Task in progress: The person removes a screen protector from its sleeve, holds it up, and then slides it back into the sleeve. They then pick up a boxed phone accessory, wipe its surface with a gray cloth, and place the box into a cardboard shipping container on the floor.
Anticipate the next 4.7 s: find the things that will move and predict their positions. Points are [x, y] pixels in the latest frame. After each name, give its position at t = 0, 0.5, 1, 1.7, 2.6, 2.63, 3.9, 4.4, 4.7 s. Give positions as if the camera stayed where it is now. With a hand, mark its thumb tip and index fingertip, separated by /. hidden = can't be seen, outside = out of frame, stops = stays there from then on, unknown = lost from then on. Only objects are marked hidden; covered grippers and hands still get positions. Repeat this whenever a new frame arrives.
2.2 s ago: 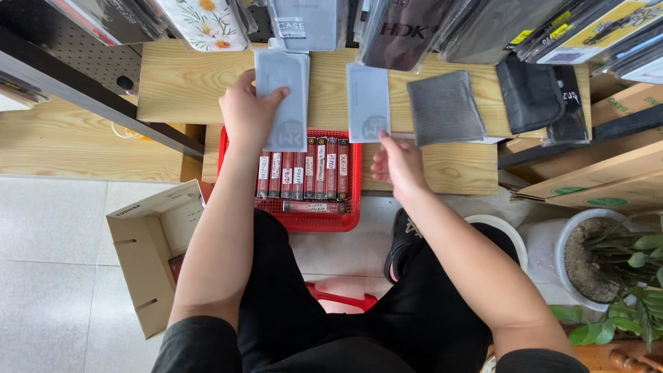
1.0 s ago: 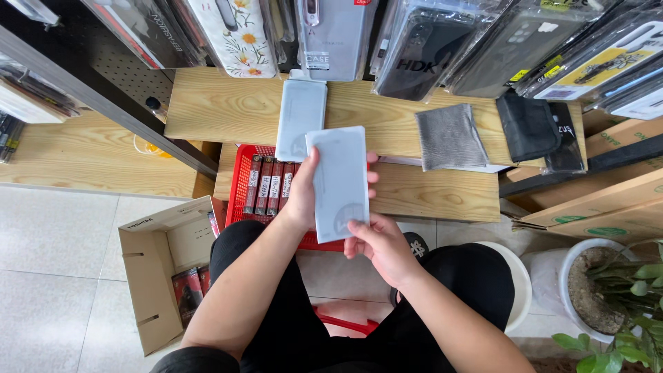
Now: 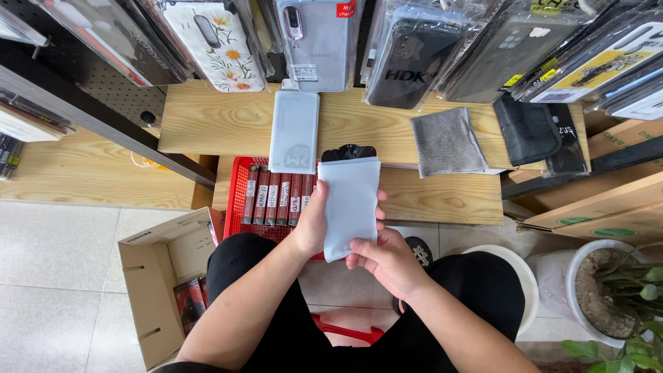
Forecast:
white screen protector sleeve: [349, 207] [342, 209] [339, 211] [378, 274] [380, 281] [380, 279] [367, 256] [354, 236] [351, 232]
black glass screen protector: [348, 154] [339, 146] [333, 141] [395, 196] [405, 194] [404, 194] [371, 247] [356, 234] [351, 231]
left hand: [320, 180]/[383, 194] [313, 177]/[374, 187] [323, 177]/[370, 182] [389, 256]/[417, 243] [379, 261]/[422, 246] [379, 260]/[421, 244] [346, 208]/[406, 230] [325, 188]/[381, 199] [323, 189]/[369, 195]
right hand: [351, 241]/[351, 242] [345, 248]/[344, 265] [344, 258]/[342, 267] [427, 167]/[378, 156] [436, 158]/[399, 166] [434, 159]/[397, 167] [421, 166]/[385, 169] [380, 219]/[370, 176] [370, 248]/[347, 200]

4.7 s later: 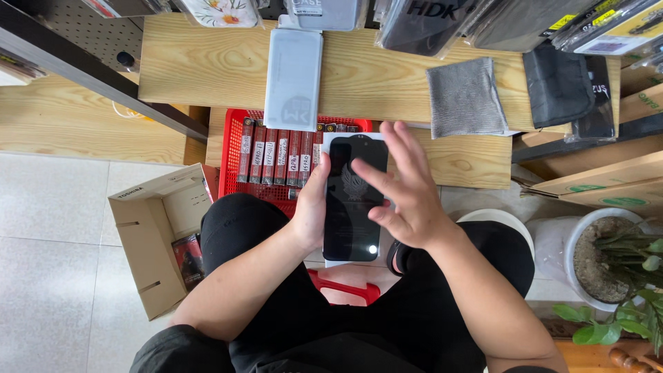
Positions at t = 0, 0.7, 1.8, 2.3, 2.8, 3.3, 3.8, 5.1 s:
white screen protector sleeve: [355, 199] [332, 181] [326, 182] [355, 205] [335, 180] [354, 209] [355, 207] [302, 155]
black glass screen protector: [354, 198] [334, 181] [328, 176] [357, 211] [337, 180] [357, 212] [357, 210] [302, 156]
left hand: [325, 150]/[377, 158] [303, 133]/[355, 136] [291, 124]/[344, 134] [345, 166]/[383, 172] [306, 127]/[368, 151] [351, 163]/[387, 168] [361, 179]/[385, 171] [254, 112]/[321, 100]
right hand: [376, 219]/[352, 164] [354, 261]/[331, 205] [327, 289]/[297, 250] [380, 214]/[359, 160] [330, 293]/[300, 250] [362, 231]/[342, 176] [384, 206]/[375, 143] [369, 234]/[339, 178]

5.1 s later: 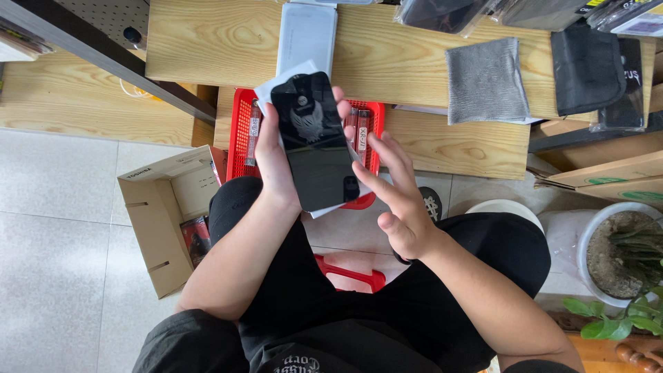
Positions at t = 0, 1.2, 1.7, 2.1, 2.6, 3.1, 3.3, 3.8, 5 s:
white screen protector sleeve: [314, 140] [305, 139] [305, 140] [307, 144] [326, 163] [361, 189] [358, 186] [359, 169] [349, 161]
black glass screen protector: [314, 141] [306, 135] [307, 137] [320, 141] [348, 162] [379, 194] [378, 194] [377, 184] [449, 179]
left hand: [265, 94]/[335, 81] [254, 104]/[314, 82] [244, 102]/[305, 82] [276, 107]/[321, 94] [342, 133]/[337, 93] [394, 209]/[391, 132] [402, 213]/[395, 135] [403, 199]/[382, 124] [350, 146]/[355, 133]
right hand: [382, 224]/[352, 165] [379, 242]/[359, 183] [375, 242]/[364, 180] [361, 266]/[341, 209] [369, 265]/[342, 213] [403, 234]/[381, 177] [410, 226]/[389, 168] [412, 159]/[422, 160] [524, 153]/[406, 156]

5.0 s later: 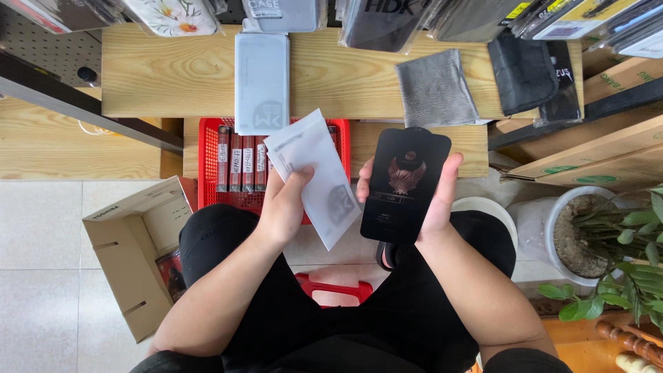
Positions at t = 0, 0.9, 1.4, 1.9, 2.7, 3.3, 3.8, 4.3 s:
white screen protector sleeve: [314, 178] [330, 183] [332, 186] [335, 186] [333, 205] [336, 192] [335, 184] [332, 186]
black glass screen protector: [405, 185] [400, 184] [396, 186] [396, 186] [396, 187] [446, 163] [426, 155] [417, 156]
left hand: [313, 164]/[317, 150] [327, 174]/[326, 160] [328, 175]/[327, 157] [330, 180]/[326, 157] [322, 168]/[329, 154] [337, 172]/[338, 167] [343, 177]/[350, 173] [341, 179]/[347, 175]
right hand: [467, 155]/[364, 168] [455, 149]/[370, 164] [451, 169]/[361, 168] [446, 156]/[361, 161] [444, 154]/[361, 164] [515, 158]/[467, 104] [487, 142]/[468, 101] [477, 140]/[456, 107]

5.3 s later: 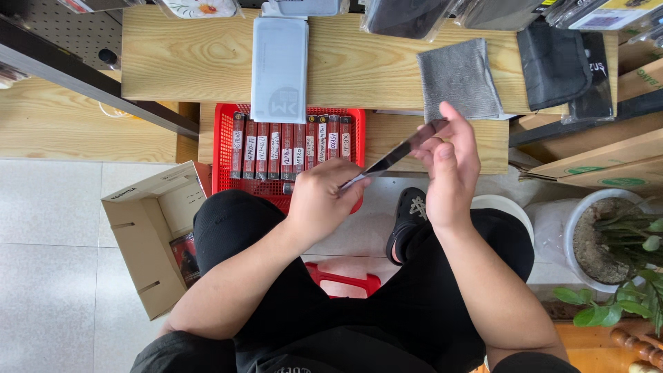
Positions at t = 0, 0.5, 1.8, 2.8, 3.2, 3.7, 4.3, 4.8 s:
white screen protector sleeve: [352, 180] [352, 209] [358, 206] [356, 170] [378, 192] [350, 226] [295, 173] [288, 71]
black glass screen protector: [406, 148] [369, 160] hidden hidden hidden hidden hidden hidden
left hand: [361, 178]/[367, 177] [362, 165]/[363, 172] [376, 182]/[373, 176] [338, 149]/[340, 166] [370, 181]/[352, 193] [354, 184]/[350, 201] [249, 109]/[269, 120] [283, 64]/[255, 53]
right hand: [444, 144]/[446, 109] [373, 180]/[376, 148] [378, 175]/[374, 160] [341, 211]/[333, 210] [405, 152]/[398, 157] [374, 167]/[374, 194] [313, 207]/[316, 227] [301, 95]/[312, 125]

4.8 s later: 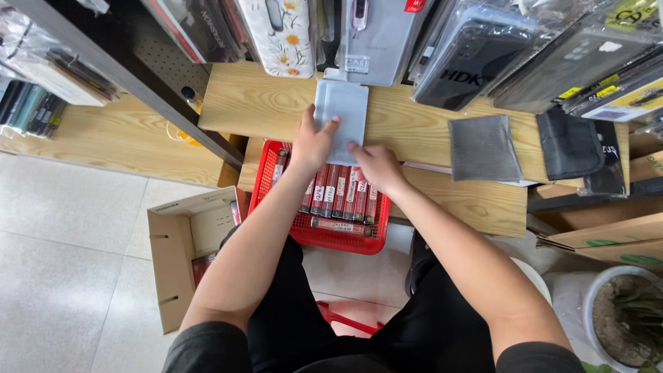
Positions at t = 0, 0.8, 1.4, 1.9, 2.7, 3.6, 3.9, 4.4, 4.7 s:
stack of white sleeves: [340, 123] [357, 123] [409, 140] [421, 129] [418, 136] [357, 213] [362, 211] [370, 210] [375, 205]
left hand: [337, 117]/[314, 105] [353, 139]/[329, 106] [403, 151]/[385, 114] [405, 132]/[404, 113] [405, 147]/[398, 130] [351, 226]/[388, 189] [357, 228]/[370, 185] [372, 231]/[381, 200] [371, 221]/[375, 197]
right hand: [349, 143]/[352, 168] [354, 125]/[361, 122] [413, 158]/[422, 141] [415, 140]/[430, 121] [415, 152]/[426, 137] [367, 228]/[363, 239] [373, 226]/[363, 242] [379, 226]/[368, 246] [384, 225]/[372, 228]

